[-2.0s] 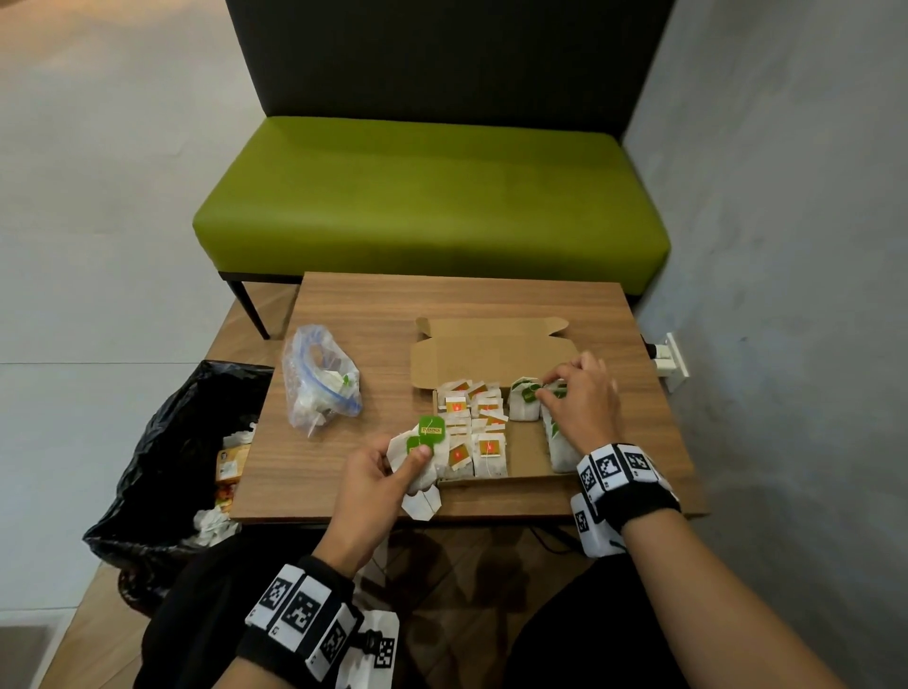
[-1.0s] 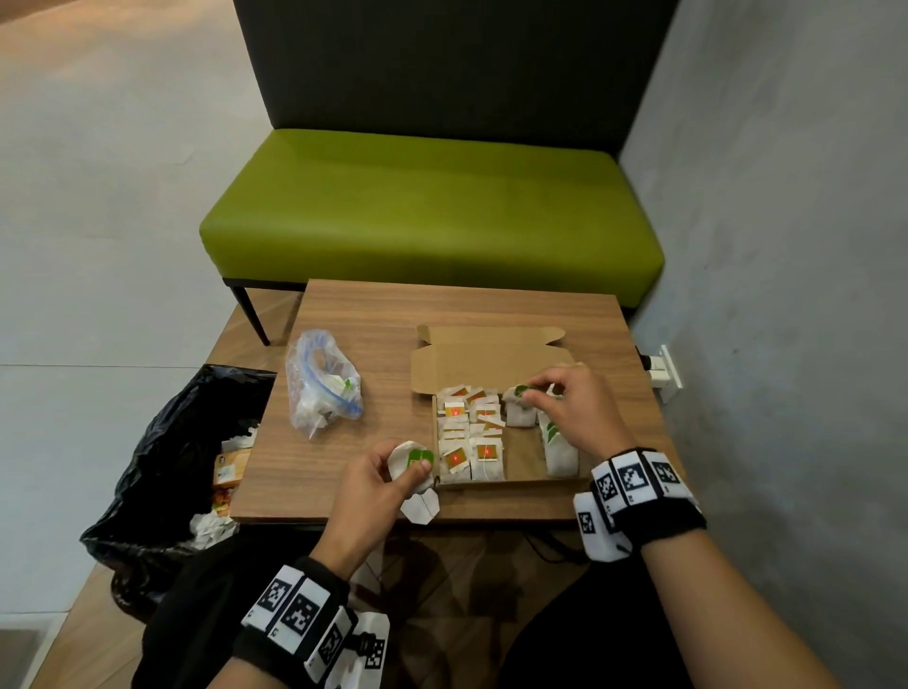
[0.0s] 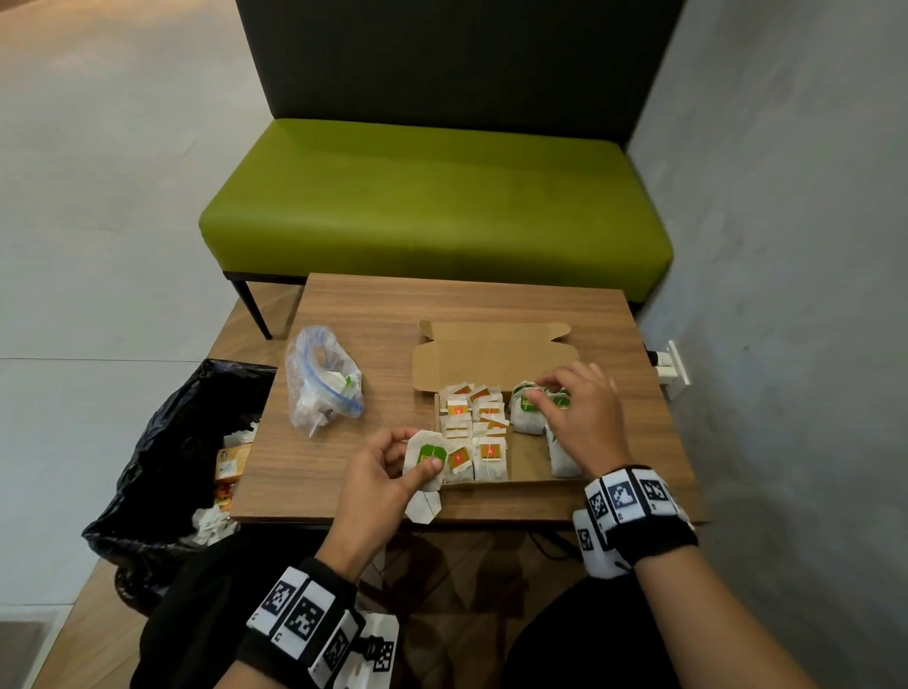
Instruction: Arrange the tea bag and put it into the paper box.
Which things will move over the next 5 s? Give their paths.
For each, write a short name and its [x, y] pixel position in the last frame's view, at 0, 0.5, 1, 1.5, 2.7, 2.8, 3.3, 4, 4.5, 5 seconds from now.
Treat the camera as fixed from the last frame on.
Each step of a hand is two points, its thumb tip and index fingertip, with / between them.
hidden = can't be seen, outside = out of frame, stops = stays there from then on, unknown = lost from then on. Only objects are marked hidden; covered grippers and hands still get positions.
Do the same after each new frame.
white tea bag with green tag: [423, 506] [413, 501] [369, 459] [369, 462] [531, 417] [531, 416] [532, 419] stops
white tea bag with green tag: [426, 455] [422, 437] [342, 354] [363, 349] [380, 433] [378, 432] [381, 437] [383, 436] [437, 457] [456, 530]
left hand: [437, 463]/[425, 435] [430, 444]/[422, 423] [373, 356]/[347, 352] [366, 349]/[366, 356] [391, 431]/[391, 420] [390, 428]/[389, 419] [393, 434]/[382, 421] [377, 436]/[384, 437] [401, 471]/[396, 428] [443, 527]/[453, 511]
right hand: [527, 389]/[535, 385] [428, 445]/[428, 432] [409, 464]/[414, 440] [397, 405]/[412, 383] [541, 405]/[542, 403] [545, 405]/[545, 399] [505, 403]/[507, 399] [402, 460]/[404, 430] [436, 459]/[442, 466] [446, 596]/[445, 527]

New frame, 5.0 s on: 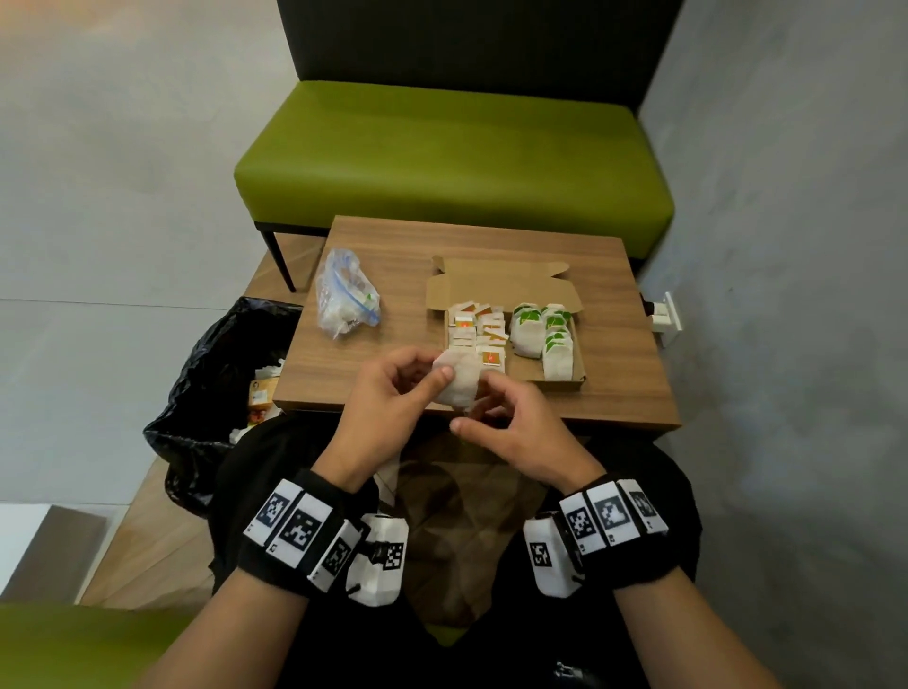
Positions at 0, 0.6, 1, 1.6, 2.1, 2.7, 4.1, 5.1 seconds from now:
white tea bag with green tag: [458, 376] [460, 415] [453, 387] [458, 355] [461, 372] [476, 399] [486, 375] [526, 337]
left hand: [448, 369]/[456, 359] [458, 398]/[461, 397] [452, 376]/[451, 384] [450, 343]/[452, 348] [454, 355]/[458, 357] [473, 381]/[476, 383] [482, 371]/[491, 366] [470, 382]/[474, 366]
right hand: [449, 425]/[449, 380] [498, 339]/[496, 334] [453, 372]/[459, 353] [454, 411]/[468, 356] [453, 421]/[454, 424] [495, 363]/[503, 339] [488, 375]/[487, 364] [536, 330]/[538, 324]

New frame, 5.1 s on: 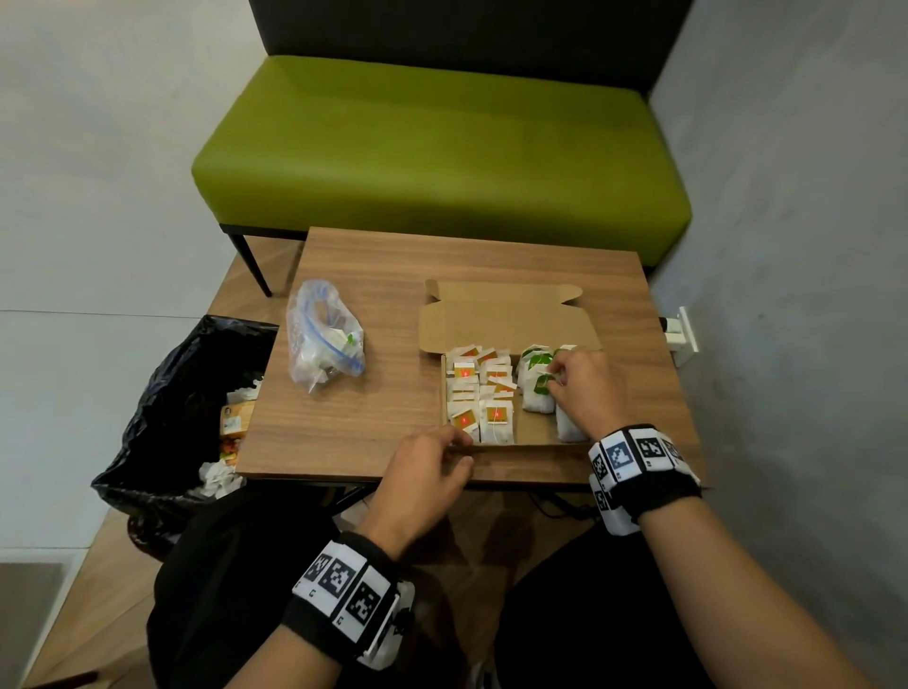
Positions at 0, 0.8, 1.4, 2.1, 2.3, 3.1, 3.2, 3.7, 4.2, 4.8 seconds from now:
clear Ziploc bag: [325, 334] [340, 329] [336, 370] [359, 379] [356, 371] [367, 366] [367, 365] [346, 371] [331, 344] [343, 323]
white tea bag with green tag: hidden hidden hidden hidden hidden hidden hidden hidden [413, 350] [421, 385]
white tea bag with green tag: hidden hidden hidden hidden hidden hidden hidden hidden [402, 342] [420, 376]
left hand: [474, 455]/[478, 432] [345, 309]/[311, 298] [289, 374]/[306, 341] [332, 421]/[333, 371] [338, 413]/[333, 366] [350, 416]/[345, 362] [349, 416]/[346, 362] [360, 422]/[329, 361] [360, 396]/[331, 331] [415, 414]/[412, 365]
right hand: [548, 379]/[550, 370] [528, 411]/[531, 417] [370, 391]/[363, 386] [340, 407]/[364, 387] [336, 400]/[350, 380] [344, 409]/[362, 389] [342, 406]/[371, 381] [350, 395]/[356, 374] [419, 345]/[425, 356] [417, 376]/[424, 386]

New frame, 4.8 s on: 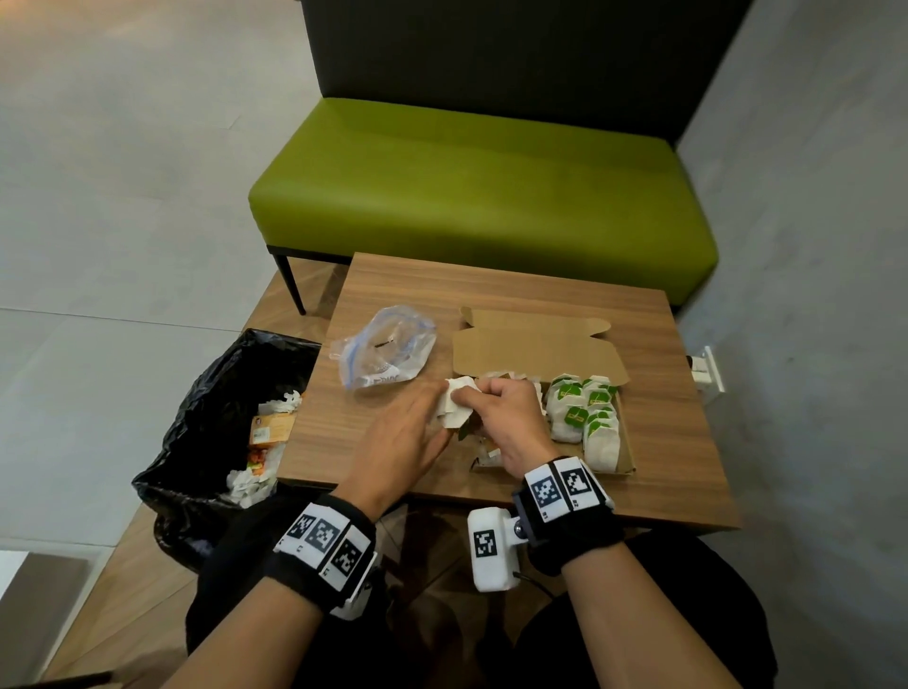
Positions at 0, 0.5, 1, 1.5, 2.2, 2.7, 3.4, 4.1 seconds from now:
white tea bag with green tag: [457, 405] [448, 416] [458, 425] [457, 426] [503, 443] [561, 437] [570, 427] hidden
white tea bag with green tag: [457, 396] [445, 408] [448, 428] [447, 415] [415, 392] [389, 371] [417, 389] [456, 411]
plain white tea bag: hidden hidden hidden hidden [423, 425] [399, 404] [419, 420] [451, 440]
left hand: [451, 432]/[450, 385] [448, 432]/[464, 431] [462, 447]/[467, 423] [438, 408]/[456, 423] [401, 395]/[415, 400] [374, 373]/[389, 376] [399, 387]/[413, 392] [440, 404]/[450, 410]
right hand: [454, 396]/[459, 406] [459, 420]/[460, 412] [455, 431]/[459, 404] [456, 433]/[464, 415] [503, 442]/[507, 432] [563, 433]/[566, 422] [571, 426]/[573, 422] [518, 409]/[524, 389]

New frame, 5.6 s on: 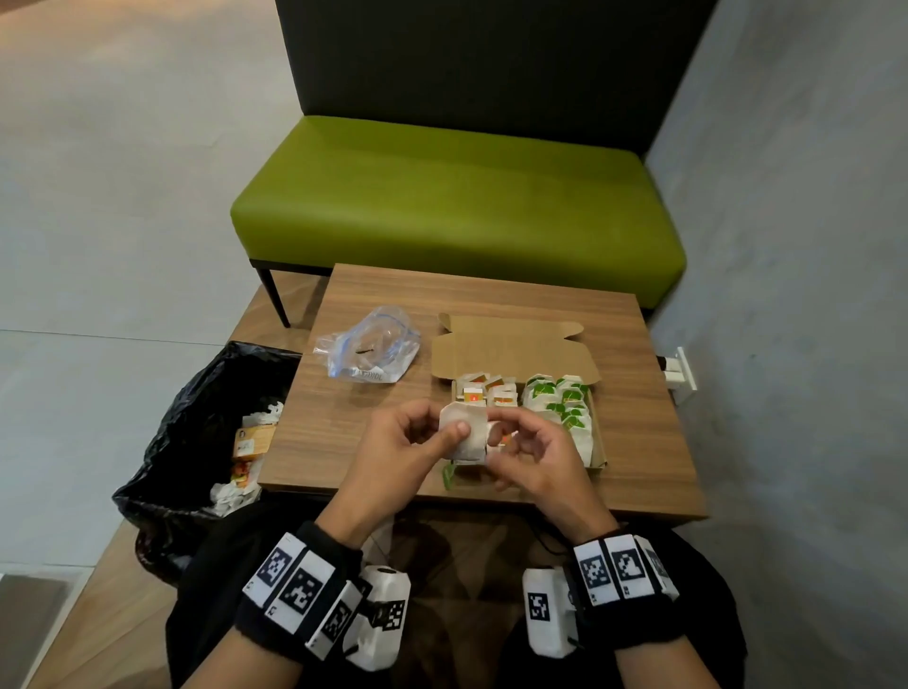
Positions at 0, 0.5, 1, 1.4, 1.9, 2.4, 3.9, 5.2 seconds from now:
white tea bag with green tag: [464, 430] [477, 450] [489, 490] [488, 503] [485, 498] [519, 459] [543, 432] [543, 422]
plain white tea bag: hidden [396, 436] [396, 436] [396, 436] [396, 436] [396, 436] [396, 428] [563, 440]
left hand: [464, 425]/[464, 426] [475, 447]/[480, 448] [490, 480]/[494, 482] [491, 491]/[487, 506] [475, 473]/[491, 481] [501, 473]/[508, 446] [402, 437]/[385, 429] [495, 479]/[492, 442]
right hand: [482, 454]/[483, 413] [444, 538]/[426, 517] [509, 446]/[486, 441] [495, 464]/[489, 450] [497, 484]/[483, 478] [534, 453]/[528, 442] [539, 438]/[562, 438] [565, 421]/[561, 417]

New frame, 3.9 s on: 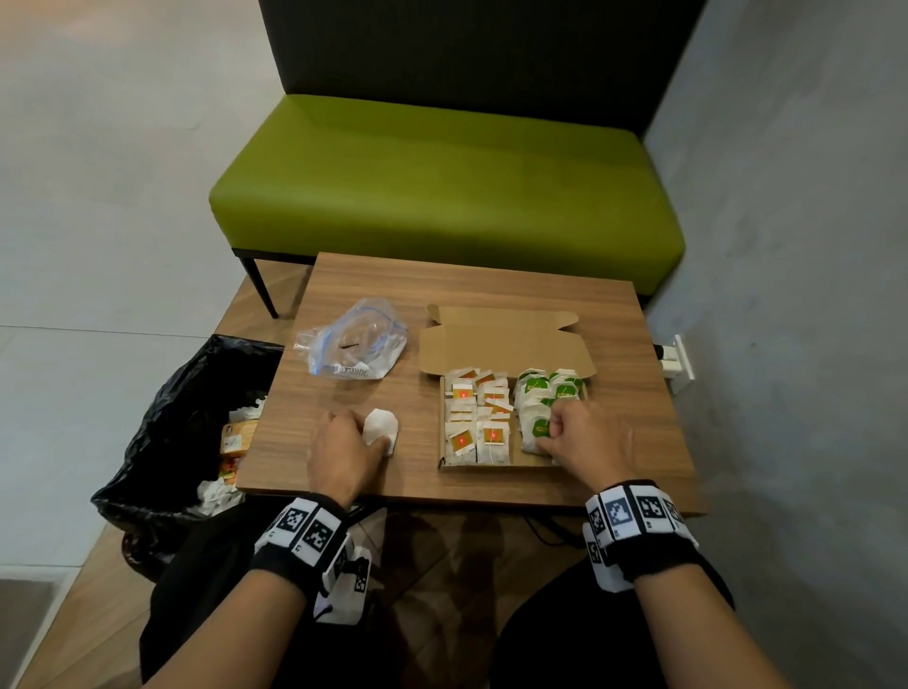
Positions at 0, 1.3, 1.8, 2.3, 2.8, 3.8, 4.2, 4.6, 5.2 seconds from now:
clear Ziploc bag: [356, 341] [356, 341] [356, 341] [356, 341] [366, 343] [444, 461] [454, 459] [458, 458] [464, 463]
plain white tea bag: [380, 429] [555, 442] [540, 445] stops
left hand: [389, 436]/[371, 428] [485, 482]/[482, 442] [485, 484]/[485, 452] [478, 475]/[482, 452] [334, 351]/[342, 335] [376, 491]/[392, 446] [381, 513]/[395, 478] [400, 497]/[399, 457] [457, 435]/[455, 409]
right hand: [531, 436]/[555, 436] [559, 419]/[554, 414] [540, 429]/[539, 416] [538, 443]/[540, 434] [522, 439]/[529, 436] [486, 437]/[476, 438] [487, 439]/[494, 424] [495, 438]/[512, 435] [468, 497]/[449, 456]

